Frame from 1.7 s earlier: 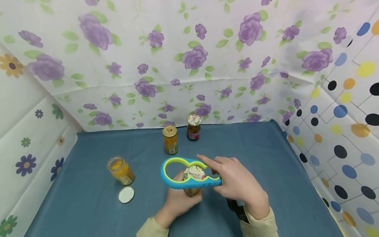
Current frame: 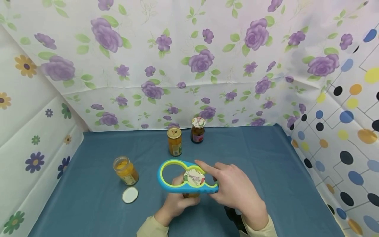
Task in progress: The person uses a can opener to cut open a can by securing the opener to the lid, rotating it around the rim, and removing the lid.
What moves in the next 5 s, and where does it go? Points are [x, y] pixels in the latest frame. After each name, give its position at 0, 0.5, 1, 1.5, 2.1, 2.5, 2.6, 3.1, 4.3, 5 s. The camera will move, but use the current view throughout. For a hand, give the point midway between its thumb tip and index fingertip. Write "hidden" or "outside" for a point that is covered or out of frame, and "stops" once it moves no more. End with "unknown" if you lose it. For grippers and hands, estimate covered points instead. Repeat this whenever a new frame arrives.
blue and green jar opener: [187, 178] [186, 181] [187, 182] [187, 184] [187, 187] [188, 187] [188, 187] [187, 186] [194, 184] [194, 184]
small glass baby food jar: [191, 194] [190, 197] [192, 199] hidden hidden hidden hidden hidden [188, 185] [183, 181]
white printed jar lid: [194, 178] [194, 180] [195, 181] [195, 182] [195, 184] [196, 185] [195, 184] [195, 184] [202, 181] [203, 181]
left hand: [199, 186] [198, 187] [199, 187] [199, 188] [200, 190] [201, 190] [200, 190] [200, 189] [199, 184] [189, 179]
right hand: [200, 175] [201, 177] [201, 178] [202, 177] [204, 178] [204, 178] [204, 177] [203, 177] [208, 175] [211, 173]

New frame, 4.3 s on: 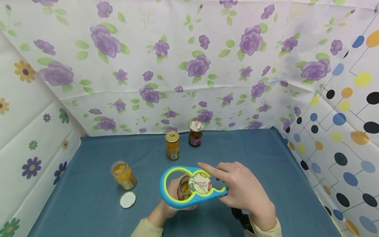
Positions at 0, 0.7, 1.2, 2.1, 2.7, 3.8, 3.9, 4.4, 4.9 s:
small glass baby food jar: [186, 188] [181, 184] [170, 168] [153, 167] [152, 168] stops
left hand: [197, 187] [187, 182] [175, 167] [157, 162] [156, 162] [150, 160] stops

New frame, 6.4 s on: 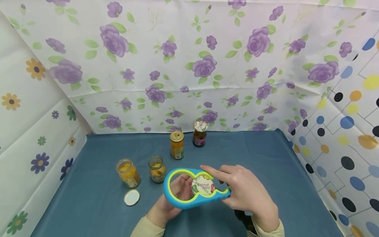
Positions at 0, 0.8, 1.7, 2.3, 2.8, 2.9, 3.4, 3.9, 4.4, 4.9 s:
left hand: [190, 171] [196, 182] [196, 179] [196, 180] [196, 179] [197, 179] [198, 179] [199, 179] [196, 176] [198, 175]
right hand: [211, 178] [208, 179] [206, 181] [203, 183] [205, 181] [206, 181] [207, 180] [210, 177] [212, 176] [214, 176]

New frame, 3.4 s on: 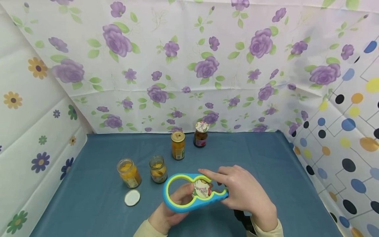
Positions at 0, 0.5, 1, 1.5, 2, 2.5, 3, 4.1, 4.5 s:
blue and green jar opener: [194, 192] [197, 188] [198, 186] [199, 186] [199, 186] [200, 186] [199, 185] [202, 186] [202, 186]
white printed jar lid: [202, 189] [200, 187] [199, 187] [200, 185] [195, 184] [189, 180] [180, 183] [163, 194] [161, 195]
left hand: [200, 180] [201, 180] [198, 177] [199, 175] [198, 180] [192, 177] [183, 185] [165, 195] [162, 196]
right hand: [209, 181] [212, 177] [214, 177] [215, 177] stops

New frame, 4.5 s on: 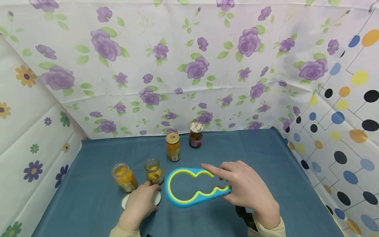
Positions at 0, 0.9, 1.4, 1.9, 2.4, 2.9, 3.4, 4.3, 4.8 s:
blue and green jar opener: [196, 186] [197, 186] [196, 186] [198, 185] [200, 181] [204, 177] [208, 173] [213, 169] [214, 169]
left hand: [159, 198] [158, 197] [159, 196] [159, 192] [171, 190] [181, 164] [179, 154] [173, 145] [173, 145]
right hand: [211, 176] [212, 176] [212, 176] [214, 176] [216, 173] [219, 171] [222, 170] [225, 167] unknown

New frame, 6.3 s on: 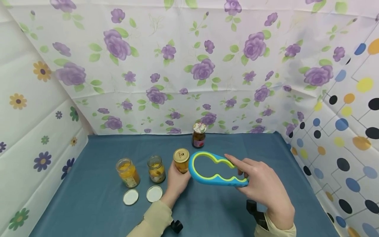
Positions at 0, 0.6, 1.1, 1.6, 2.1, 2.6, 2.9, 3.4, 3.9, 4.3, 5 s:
blue and green jar opener: [217, 169] [212, 171] [207, 174] [200, 177] [194, 180] [195, 180] [196, 180] [195, 180] [196, 182] [196, 184] [195, 189]
orange food jar with gold lid: [182, 161] [185, 175] [189, 178] [193, 181] [198, 184] [198, 185] [199, 185] [199, 185] [200, 188] [200, 189] [199, 193]
left hand: [188, 161] [192, 178] [196, 181] [200, 182] [203, 184] [203, 186] [204, 187] [203, 187] [204, 189] [204, 191] [202, 201]
right hand: [228, 168] [224, 168] [219, 171] [212, 171] [204, 177] [205, 179] [206, 179] [206, 180] [206, 180] [207, 181] [206, 185]

